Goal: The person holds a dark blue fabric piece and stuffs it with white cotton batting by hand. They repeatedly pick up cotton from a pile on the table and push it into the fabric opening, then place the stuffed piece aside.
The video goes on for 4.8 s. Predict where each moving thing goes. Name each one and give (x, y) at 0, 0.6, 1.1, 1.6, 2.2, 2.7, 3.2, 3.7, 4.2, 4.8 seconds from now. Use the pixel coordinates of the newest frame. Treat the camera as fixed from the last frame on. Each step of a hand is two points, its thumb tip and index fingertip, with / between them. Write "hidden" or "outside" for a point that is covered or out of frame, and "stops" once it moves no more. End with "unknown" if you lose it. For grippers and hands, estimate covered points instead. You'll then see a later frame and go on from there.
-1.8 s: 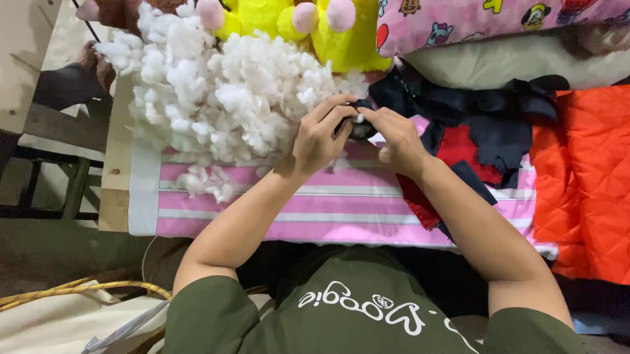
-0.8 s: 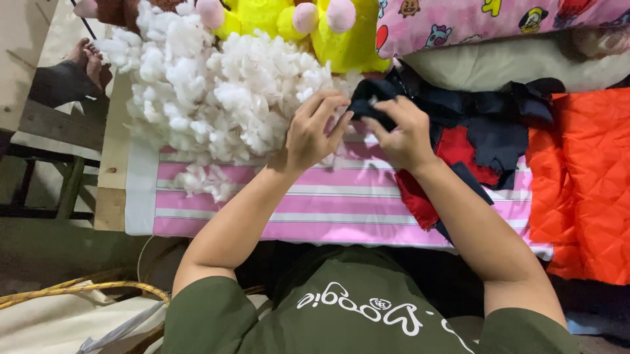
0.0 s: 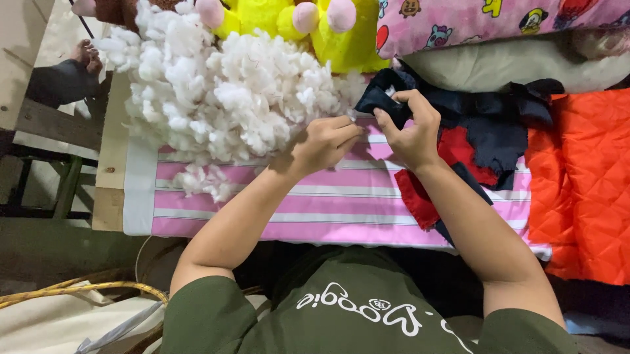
dark blue fabric pouch: (381, 100) (380, 102) (372, 109) (365, 120) (360, 115) (365, 119) (373, 109) stops
small white cotton tuft: hidden (360, 138) (361, 121) (361, 128) (364, 123) hidden hidden hidden hidden hidden
left hand: (360, 134)/(358, 138) (363, 133)/(362, 137) (356, 120)/(365, 115) (358, 117)/(360, 119) (367, 127)/(357, 115) (361, 125)/(363, 119) (351, 117)/(354, 103) (348, 147)/(333, 141) (347, 159)/(343, 143) (348, 169)/(351, 148)
right hand: (377, 107)/(392, 102) (375, 108)/(388, 104) (361, 124)/(371, 112) (348, 139)/(355, 122) (356, 132)/(357, 114) (356, 129)/(365, 126) (365, 118)/(375, 114) (368, 116)/(382, 111) stops

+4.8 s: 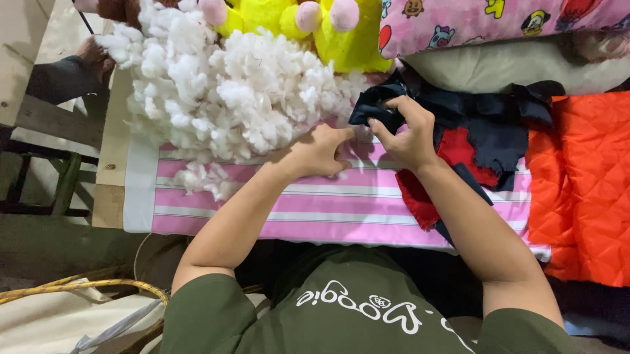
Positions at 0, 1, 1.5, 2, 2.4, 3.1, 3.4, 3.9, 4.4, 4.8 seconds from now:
left hand: (350, 168)/(353, 147) (353, 146)/(361, 139) (355, 145)/(361, 143) stops

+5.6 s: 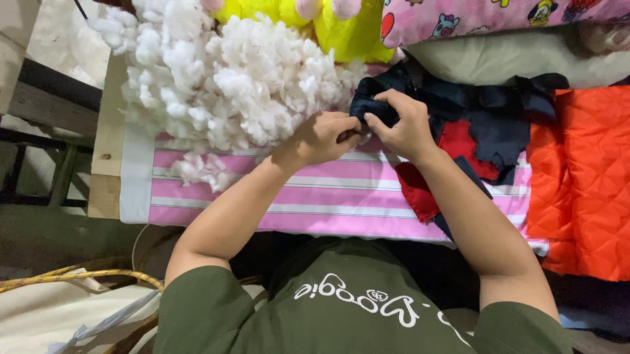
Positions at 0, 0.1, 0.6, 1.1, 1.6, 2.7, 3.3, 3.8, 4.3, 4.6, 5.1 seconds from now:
left hand: (360, 136)/(354, 138) (360, 137)/(355, 137) (360, 136)/(357, 136) (360, 136)/(356, 137) (360, 137)/(357, 136) (359, 137)/(359, 136) (359, 136)/(356, 137) (359, 134)/(357, 132) (357, 136)/(354, 136) (358, 135)/(354, 136) (366, 124)/(359, 117)
right hand: (362, 113)/(372, 104) (363, 111)/(372, 104) (362, 112)/(372, 103) (362, 111)/(371, 104) (362, 111)/(371, 104) (363, 113)/(371, 104) (363, 112)/(371, 104) (361, 112)/(371, 103) (362, 111)/(371, 104) (362, 112)/(372, 102) (369, 113)/(395, 66)

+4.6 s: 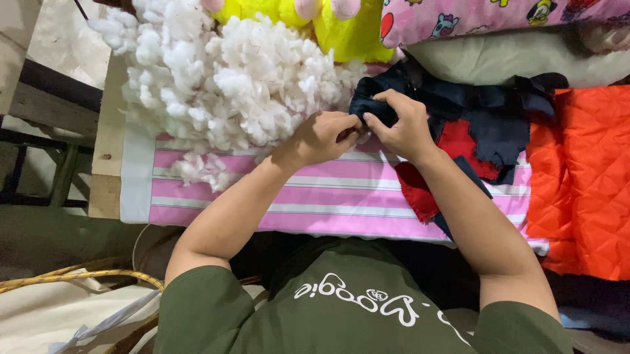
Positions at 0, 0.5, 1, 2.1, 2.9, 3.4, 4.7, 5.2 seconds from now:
dark blue fabric pouch: (370, 103) (375, 99) (369, 112) (366, 118) (356, 100) (350, 101) (354, 106) (353, 107)
left hand: (358, 134)/(354, 135) (365, 124)/(359, 117) (363, 119)/(365, 99) (368, 125)/(368, 106) (351, 109)/(353, 90) (349, 106)/(348, 87) (353, 111)/(354, 93) (354, 111)/(356, 94)
right hand: (361, 111)/(371, 101) (369, 112)/(395, 66) (368, 118)/(377, 104) (380, 107)/(378, 101) (395, 91)/(384, 91) (366, 112)/(369, 103) (373, 114)/(375, 112) (371, 128)/(376, 125)

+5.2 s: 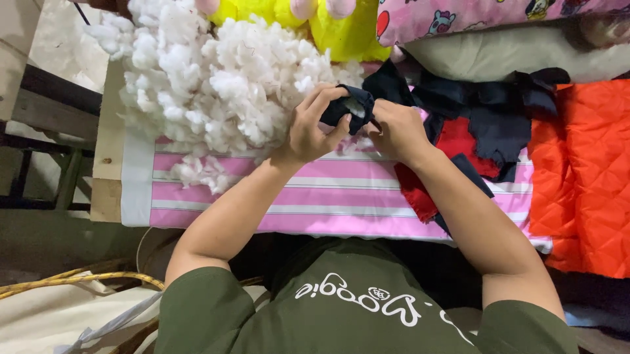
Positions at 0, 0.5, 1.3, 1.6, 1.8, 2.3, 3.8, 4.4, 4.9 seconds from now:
dark blue fabric scrap: (388, 84) (388, 82) (388, 83) (384, 78) (383, 79) (384, 80) (385, 91) (378, 95) (365, 100)
right hand: (370, 127)/(374, 124) (372, 116)/(374, 116) (370, 117)/(370, 120) (377, 97)/(378, 85) (379, 99)/(378, 86) (380, 96)/(382, 95) (400, 86)/(391, 86) (385, 93)/(383, 92) (370, 107)/(365, 103)

